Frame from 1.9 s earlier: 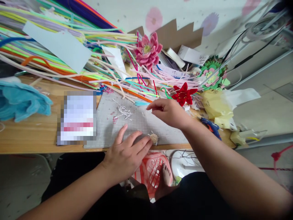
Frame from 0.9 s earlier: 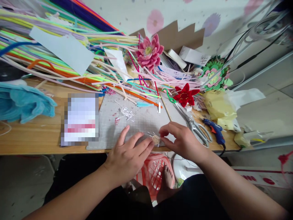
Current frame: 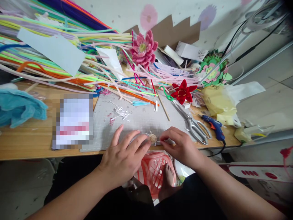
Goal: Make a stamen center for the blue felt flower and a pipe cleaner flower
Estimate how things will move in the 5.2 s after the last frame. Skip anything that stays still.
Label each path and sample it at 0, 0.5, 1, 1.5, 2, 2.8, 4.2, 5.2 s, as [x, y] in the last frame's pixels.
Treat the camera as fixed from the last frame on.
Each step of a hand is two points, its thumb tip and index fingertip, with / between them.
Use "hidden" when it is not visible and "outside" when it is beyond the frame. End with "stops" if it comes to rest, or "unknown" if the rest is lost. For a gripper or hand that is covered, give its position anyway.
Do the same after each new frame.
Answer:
left hand: [145, 153]/[151, 143] [145, 155]/[152, 142] [145, 154]/[152, 143] [147, 156]/[154, 142] [148, 154]/[154, 142] [114, 118]/[115, 116] [149, 140]/[150, 144] [145, 142]/[151, 142]
right hand: [164, 141]/[162, 142] [165, 141]/[161, 143] [164, 143]/[157, 144] [164, 136]/[159, 134] [161, 137]/[159, 138] [169, 126]/[164, 126] [161, 133]/[157, 135] [161, 133]/[157, 138]

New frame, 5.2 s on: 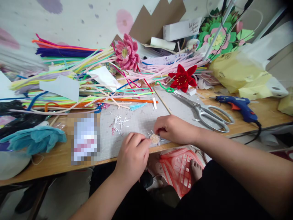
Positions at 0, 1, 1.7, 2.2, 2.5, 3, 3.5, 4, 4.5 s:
white double-tipped stamen: hidden hidden [133, 122] [140, 119] [141, 119] [147, 110] [150, 107] [151, 134] [152, 137]
left hand: [145, 145]/[152, 143] [111, 130]/[116, 126] [132, 122]/[133, 121] [132, 123]/[134, 121] [134, 122]/[134, 121] [143, 119]/[143, 117] [141, 117]/[142, 105] [147, 144]/[148, 138] [150, 151]/[156, 149]
right hand: [161, 132]/[157, 138] [157, 118]/[161, 119] [137, 121]/[135, 122] [149, 116]/[147, 116] [149, 116]/[147, 115] [153, 104]/[154, 101] [157, 108]/[158, 105] [157, 128]/[154, 128] [156, 130]/[150, 129]

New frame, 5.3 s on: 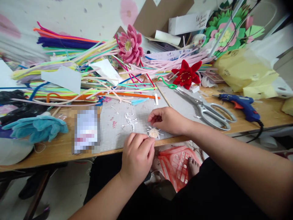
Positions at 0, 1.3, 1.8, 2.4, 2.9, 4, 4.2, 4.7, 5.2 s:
white double-tipped stamen: hidden [129, 122] [138, 108] [152, 125] [154, 130] hidden hidden hidden hidden
left hand: [151, 143]/[155, 141] [131, 125]/[128, 120] [130, 120]/[129, 110] [145, 131]/[148, 129] [147, 133]/[148, 136] [139, 133]/[144, 132] [129, 127]/[134, 126] [146, 130]/[148, 131] [145, 131]/[148, 133]
right hand: [155, 124]/[148, 124] [135, 122]/[131, 122] [145, 106]/[143, 107] [158, 125]/[154, 126] [163, 126]/[159, 128] [163, 123]/[160, 124] [162, 120]/[159, 121] [161, 128]/[155, 127] [159, 133]/[154, 128]

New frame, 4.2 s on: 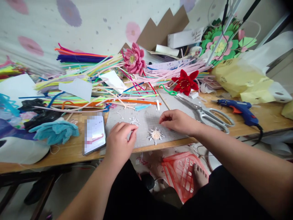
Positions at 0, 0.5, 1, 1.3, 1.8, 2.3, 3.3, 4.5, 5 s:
white double-tipped stamen: hidden hidden hidden hidden hidden hidden hidden [134, 115] [138, 108]
left hand: [134, 130]/[138, 129] [149, 133]/[151, 134] [148, 134]/[151, 136] [146, 135]/[150, 137] [146, 136]/[150, 139] [145, 137]/[149, 141] [132, 135]/[133, 135] [135, 117]/[132, 113] [129, 120]/[130, 117]
right hand: [164, 124]/[161, 125] [162, 131]/[157, 130] [161, 136]/[156, 131] [161, 136]/[156, 132] [160, 137]/[156, 134] [160, 136]/[156, 134] [158, 126]/[157, 126] [136, 115]/[136, 116] [142, 105]/[142, 107]

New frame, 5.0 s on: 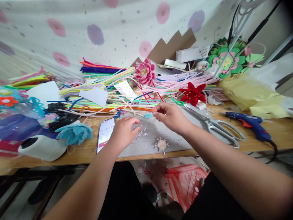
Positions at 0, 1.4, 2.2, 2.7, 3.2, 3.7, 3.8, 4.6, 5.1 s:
white double-tipped stamen: [150, 116] [163, 142] [163, 142] hidden hidden hidden hidden hidden hidden
white double-tipped stamen: hidden hidden hidden hidden hidden [138, 128] [138, 127] [146, 122] [160, 130]
left hand: [140, 127]/[141, 124] [155, 138]/[157, 141] [154, 140]/[158, 143] [136, 131]/[139, 130] [138, 132]/[138, 134] [135, 129]/[135, 132] [134, 129]/[134, 132] [135, 128]/[137, 128] [161, 133]/[161, 130]
right hand: [154, 114]/[154, 116] [172, 149]/[170, 151] [171, 152]/[170, 154] [178, 140]/[173, 139] [157, 132]/[152, 133] [140, 127]/[137, 128] [141, 124]/[138, 126] [149, 122]/[149, 123] [162, 130]/[163, 132]

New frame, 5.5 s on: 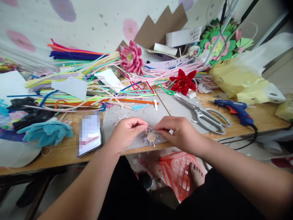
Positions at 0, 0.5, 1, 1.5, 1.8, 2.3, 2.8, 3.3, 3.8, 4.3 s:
white double-tipped stamen: [151, 128] [152, 134] [151, 134] [151, 135] [151, 135] [151, 136] hidden hidden hidden hidden
white double-tipped stamen: hidden hidden hidden hidden hidden hidden hidden hidden [129, 122] [135, 123]
left hand: [147, 126]/[148, 127] [147, 131]/[148, 134] [145, 132]/[147, 134] [143, 136]/[146, 138] [143, 135]/[146, 139] [143, 136]/[147, 140] [124, 130]/[127, 129] [125, 124]/[125, 124] [126, 121]/[127, 123] [132, 124]/[131, 122]
right hand: [159, 130]/[153, 132] [159, 139]/[156, 141] [159, 139]/[156, 141] [161, 136]/[156, 139] [160, 137]/[157, 141] [162, 137]/[157, 141] [168, 123]/[164, 124] [153, 121]/[148, 122] [141, 122]/[135, 120] [141, 121]/[139, 120]

